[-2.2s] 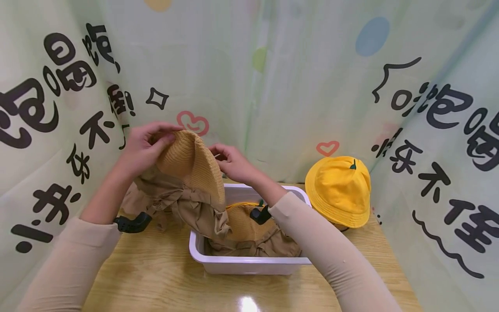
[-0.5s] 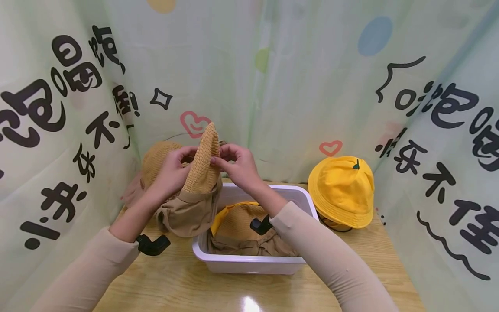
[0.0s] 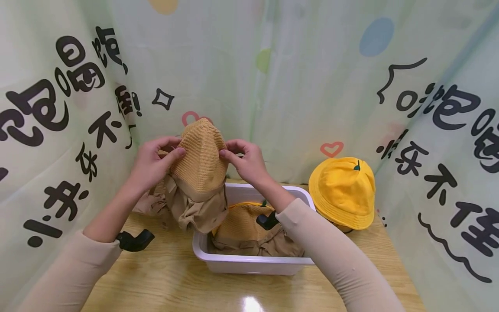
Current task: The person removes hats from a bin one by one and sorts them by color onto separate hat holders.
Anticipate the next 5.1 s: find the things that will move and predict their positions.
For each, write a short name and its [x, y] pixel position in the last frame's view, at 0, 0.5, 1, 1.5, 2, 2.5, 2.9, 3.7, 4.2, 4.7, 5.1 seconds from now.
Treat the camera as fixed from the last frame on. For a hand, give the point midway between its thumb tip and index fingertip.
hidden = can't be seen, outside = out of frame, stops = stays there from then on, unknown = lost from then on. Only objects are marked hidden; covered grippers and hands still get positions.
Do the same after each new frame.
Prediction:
tan straw hat with brown fabric brim: [200, 176] [186, 170] [176, 165] [173, 164] [172, 165] [170, 169] stops
left hand: [194, 146] [176, 137] [166, 131] [162, 131] [160, 133] [160, 139] [156, 140] [156, 144] [155, 146] [188, 156] [191, 155]
right hand: [227, 151] [223, 148] [217, 146] [212, 145] [209, 148] [207, 152] [204, 153] [203, 157] [202, 159] [197, 157] [197, 159]

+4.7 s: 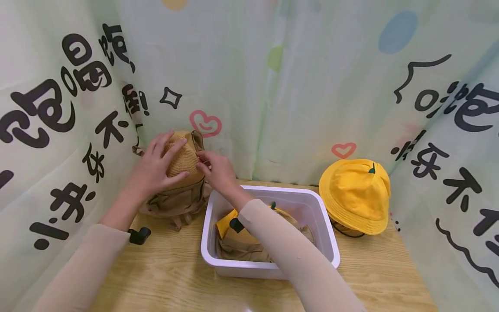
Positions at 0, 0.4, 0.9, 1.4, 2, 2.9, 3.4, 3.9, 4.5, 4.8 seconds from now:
left hand: [195, 157] [199, 156] [196, 154] [196, 155] [196, 157] [188, 160] [186, 164] stops
right hand: [205, 158] [205, 160] [206, 160] [204, 162] [202, 162] [191, 163] [190, 170] [185, 170] stops

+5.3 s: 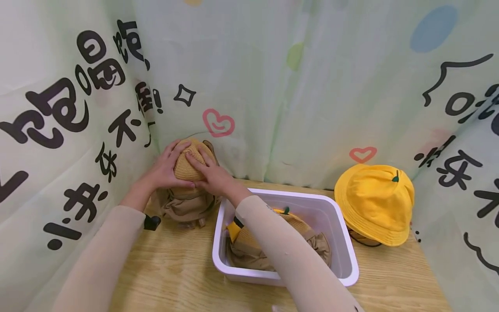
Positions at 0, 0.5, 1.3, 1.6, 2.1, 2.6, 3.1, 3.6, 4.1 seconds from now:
left hand: [201, 164] [203, 160] [228, 169] [250, 188] [270, 215] [279, 233] [280, 241] [278, 247] [275, 243]
right hand: [198, 168] [200, 165] [250, 169] [277, 179] [305, 200] [318, 219] [325, 231] stops

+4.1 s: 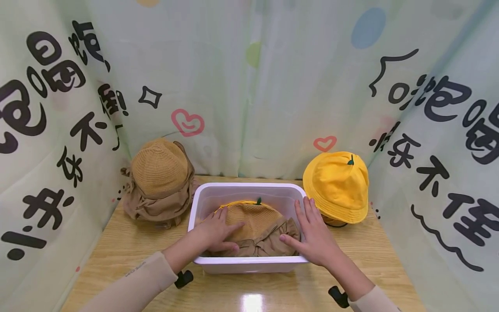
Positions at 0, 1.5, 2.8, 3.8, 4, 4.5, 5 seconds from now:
tan straw hat with brown fabric brim: [253, 231] [253, 227] [247, 204] [227, 183] [220, 179] [197, 172] [200, 175]
left hand: [249, 233] [248, 215] [241, 194] [218, 174] [209, 170] [184, 163] [180, 154]

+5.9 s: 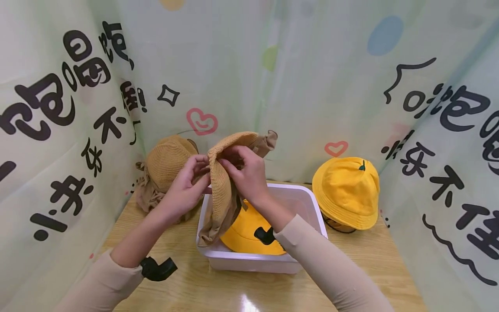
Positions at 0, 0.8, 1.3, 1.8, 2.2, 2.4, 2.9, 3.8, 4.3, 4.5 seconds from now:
tan straw hat with brown fabric brim: [224, 179] [223, 192] [212, 189] [209, 187] [218, 187] [218, 188] [203, 190] [177, 169] [169, 161] [166, 161]
left hand: [220, 167] [217, 164] [203, 153] [195, 153] [201, 167] [200, 171] [190, 162] [151, 139] [141, 130] [139, 129]
right hand: [231, 156] [234, 164] [244, 157] [239, 152] [240, 151] [241, 152] [232, 167] [223, 148] [212, 141] [210, 141]

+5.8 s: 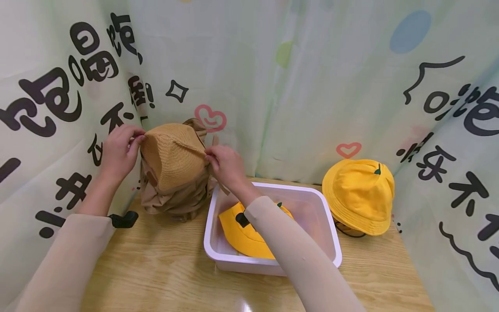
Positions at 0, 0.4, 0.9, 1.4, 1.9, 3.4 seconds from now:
left hand: [154, 135] [156, 131] [158, 134] [167, 135] [198, 142] [200, 145]

